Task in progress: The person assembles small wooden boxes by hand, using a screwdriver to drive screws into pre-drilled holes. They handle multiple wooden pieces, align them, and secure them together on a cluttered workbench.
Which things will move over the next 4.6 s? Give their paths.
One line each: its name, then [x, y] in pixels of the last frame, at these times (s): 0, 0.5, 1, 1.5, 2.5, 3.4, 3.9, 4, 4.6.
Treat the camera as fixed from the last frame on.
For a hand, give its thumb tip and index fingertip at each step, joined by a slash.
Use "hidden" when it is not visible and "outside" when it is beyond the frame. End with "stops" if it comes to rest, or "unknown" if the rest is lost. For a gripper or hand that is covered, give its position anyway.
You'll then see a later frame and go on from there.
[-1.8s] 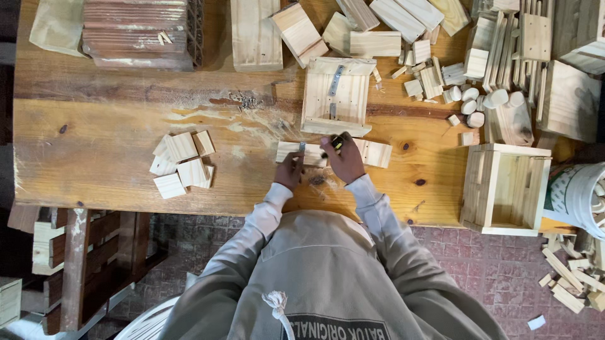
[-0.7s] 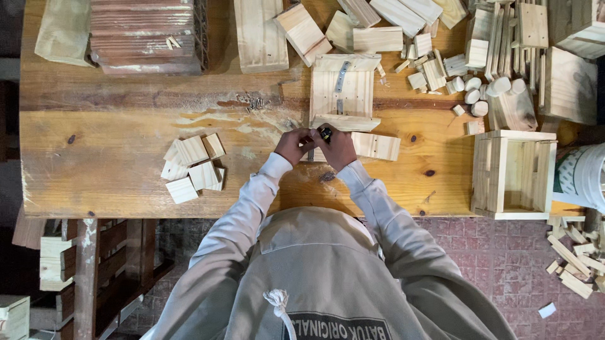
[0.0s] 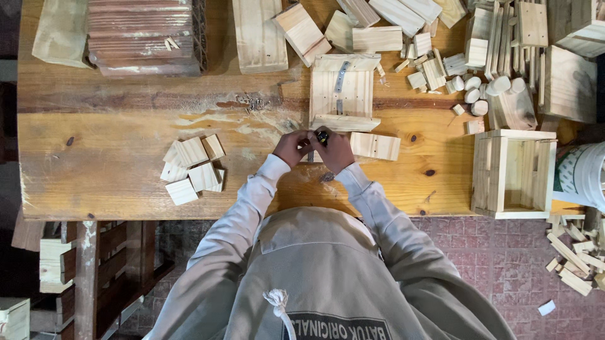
right hand: [312, 138]/[316, 135] [313, 141]/[322, 128] [315, 153]/[312, 141] [308, 150]/[320, 143] [322, 140]/[329, 124] [308, 140]/[323, 127] [318, 154]/[318, 146] [305, 146]/[313, 132] [320, 147]/[310, 138]

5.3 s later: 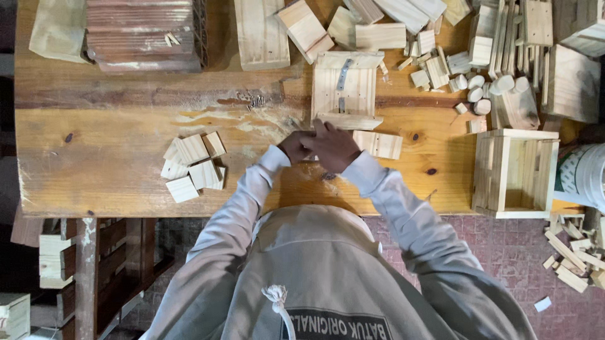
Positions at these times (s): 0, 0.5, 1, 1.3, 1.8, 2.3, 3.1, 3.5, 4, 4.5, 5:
left hand: [316, 146]/[318, 137] [316, 141]/[310, 144] [317, 144]/[319, 133] [318, 150]/[326, 140] [317, 155]/[322, 146] [316, 155]/[318, 150] [311, 155]/[310, 155] [311, 155]/[308, 157] [311, 157]/[304, 155] [317, 158]/[313, 157] [319, 155]/[314, 162]
right hand: [318, 157]/[308, 142] [313, 137]/[321, 131] [315, 136]/[325, 128] [319, 146]/[325, 139] [315, 148]/[323, 147] [313, 152]/[321, 144] [311, 149]/[315, 145] [312, 157]/[309, 146] [312, 157]/[313, 146] [327, 166]/[313, 152] [312, 148]/[335, 138]

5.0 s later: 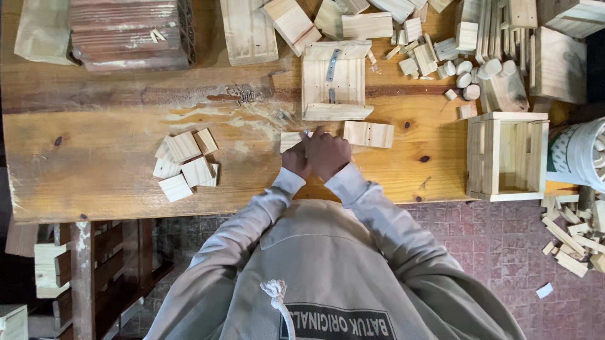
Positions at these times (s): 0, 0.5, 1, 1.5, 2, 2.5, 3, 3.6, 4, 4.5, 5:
left hand: [311, 148]/[306, 154] [311, 151]/[315, 149] [305, 145]/[299, 153] [306, 136]/[303, 140] [306, 150]/[297, 158] [306, 148]/[306, 149] [305, 149]/[304, 152] [307, 141]/[309, 144] [311, 148]/[313, 146] [304, 143]/[303, 147] [306, 145]/[303, 150]
right hand: [302, 139]/[325, 128] [300, 145]/[303, 143] [294, 137]/[312, 131] [310, 143]/[302, 135] [301, 139]/[319, 135] [306, 148]/[304, 141] [311, 152]/[300, 147] [300, 132]/[316, 134] [310, 142]/[309, 134] [308, 149]/[300, 141] [299, 143]/[304, 137]

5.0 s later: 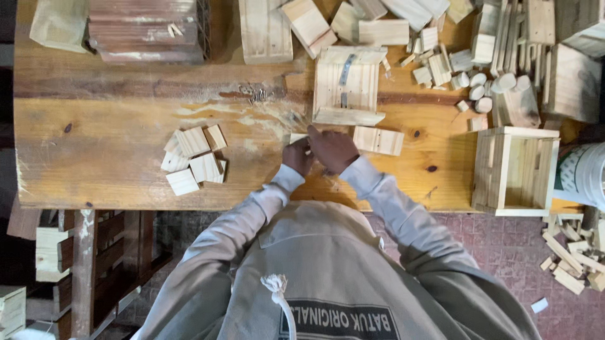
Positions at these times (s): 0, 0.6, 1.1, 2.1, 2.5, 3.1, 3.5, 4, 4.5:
right hand: [310, 145]/[314, 139] [309, 144]/[319, 128] [315, 138]/[314, 138] [319, 148]/[315, 142] [322, 144]/[323, 129] [318, 138]/[328, 132] [326, 147]/[312, 135] [312, 140]/[318, 135] [308, 137]/[316, 121]

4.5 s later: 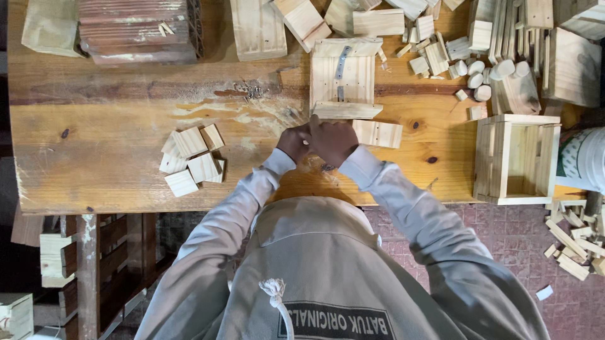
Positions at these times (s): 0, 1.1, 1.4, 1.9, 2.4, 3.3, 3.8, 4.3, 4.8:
black and yellow screwdriver: hidden hidden hidden hidden [354, 133] [329, 143] [325, 142] [326, 144] [319, 131]
left hand: [311, 137]/[310, 143] [315, 142]/[314, 135] [311, 145]/[320, 138] [315, 143]/[317, 143] [313, 156]/[309, 144] [312, 143]/[313, 136] [310, 143]/[313, 136] [274, 112]/[273, 108] [296, 115]/[291, 112]
right hand: [307, 136]/[315, 119] [308, 139]/[311, 116] [318, 150]/[315, 128] [309, 145]/[315, 127] [360, 107]/[361, 120] [322, 140]/[321, 128] [320, 144]/[323, 135] [320, 146]/[323, 127] [313, 129]/[313, 127]

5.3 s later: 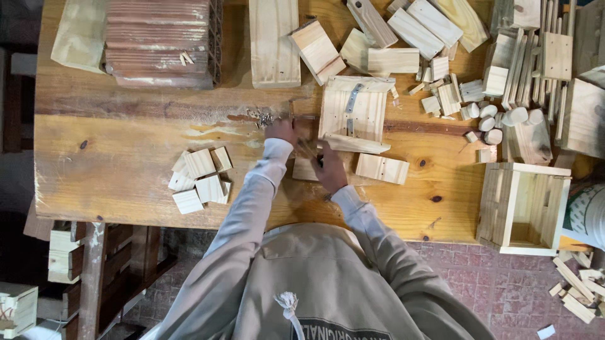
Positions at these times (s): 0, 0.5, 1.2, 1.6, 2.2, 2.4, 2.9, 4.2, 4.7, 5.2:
black and yellow screwdriver: [320, 161] [315, 163] [352, 179] [399, 185] [425, 186] [446, 188] hidden [371, 182] [368, 167] [363, 159]
small wooden block with metal bracket: [313, 170] [317, 169] [317, 170] [358, 167] [388, 166] [409, 163] [440, 147] stops
long wooden slat with metal bracket: [354, 144] [354, 144] [354, 144] [354, 144] [354, 144] [354, 144] [355, 144] [341, 178] stops
left hand: [296, 120]/[289, 130] [294, 110]/[282, 98] [296, 134]/[290, 131] [308, 171]/[307, 171] [365, 176]/[359, 163] [357, 172]/[357, 163] [335, 146]/[325, 124] [318, 189]/[320, 180] [327, 179]/[322, 170] [352, 168]/[350, 158]
right hand: [315, 155]/[318, 139] [309, 163]/[310, 157] [325, 179]/[315, 161] [365, 180]/[361, 159] [386, 179]/[393, 155] [406, 177]/[416, 154] [403, 151]/[422, 131] [363, 181]/[363, 172] [365, 155]/[369, 157] [355, 152]/[361, 152]

